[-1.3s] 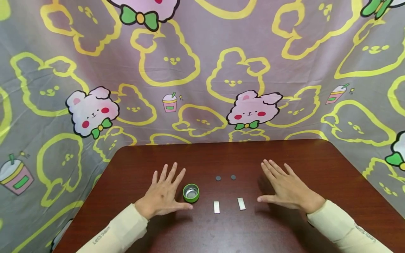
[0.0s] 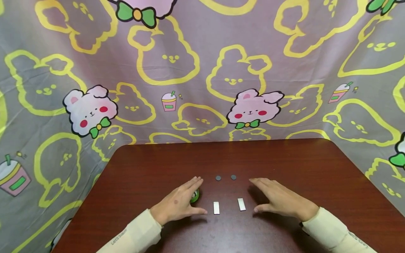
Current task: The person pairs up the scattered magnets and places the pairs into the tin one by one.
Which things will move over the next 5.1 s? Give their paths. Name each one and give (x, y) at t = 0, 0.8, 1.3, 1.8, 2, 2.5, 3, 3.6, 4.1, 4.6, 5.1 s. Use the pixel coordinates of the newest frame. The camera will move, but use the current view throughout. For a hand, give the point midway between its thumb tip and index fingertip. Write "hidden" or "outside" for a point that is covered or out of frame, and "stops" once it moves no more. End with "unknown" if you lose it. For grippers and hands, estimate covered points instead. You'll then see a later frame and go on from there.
silver rectangular magnet: (216, 207) (216, 207) (216, 207) (216, 207) (216, 206) (220, 205) (223, 204) (228, 204) stops
left hand: (205, 196) (215, 205) (217, 206) (217, 206) (218, 207) (222, 207) (227, 205) (231, 204) (225, 202) (216, 196) (203, 190)
right hand: (252, 195) (244, 202) (243, 203) (243, 201) (242, 204) (239, 204) (237, 204) (234, 205) stops

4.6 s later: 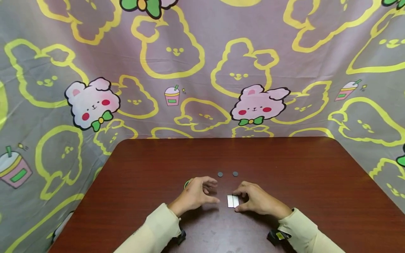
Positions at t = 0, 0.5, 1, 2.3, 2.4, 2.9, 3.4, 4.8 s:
silver rectangular magnet: (230, 201) (230, 202) (231, 201) (219, 193) (217, 192) (208, 187) (200, 186) (189, 185)
silver rectangular magnet: (236, 201) (236, 201) (236, 201) (224, 193) (223, 191) (213, 187) (206, 186) (195, 186)
left hand: (218, 193) (205, 187) (195, 186) stops
right hand: (233, 203) (233, 203) (234, 204) (221, 194) (219, 193) (211, 188) (203, 187) (194, 187)

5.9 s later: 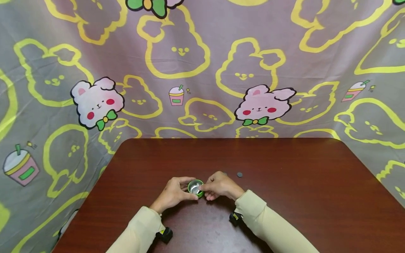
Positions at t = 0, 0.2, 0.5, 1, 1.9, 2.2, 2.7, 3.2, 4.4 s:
left hand: (197, 189) (197, 189) (197, 189) (197, 189) (200, 183) (208, 177) (220, 175) (224, 174) (226, 174)
right hand: (201, 191) (201, 191) (201, 190) (199, 190) (207, 187) (217, 186) (233, 183) (240, 178) (238, 177)

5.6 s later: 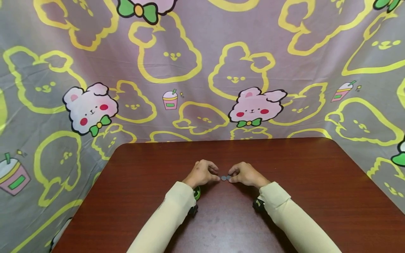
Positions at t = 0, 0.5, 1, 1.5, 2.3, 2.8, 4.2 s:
dark round magnet: (224, 178) (224, 178) (224, 178) (227, 179) (228, 180) (226, 178) (203, 185)
dark round magnet: (228, 177) (228, 178) (229, 177) (230, 177) (231, 177) (229, 176) (206, 183)
left hand: (219, 176) (204, 176) (198, 182) (195, 191) stops
right hand: (229, 179) (228, 179) (229, 180) (230, 177) (229, 177) (228, 177) (204, 184)

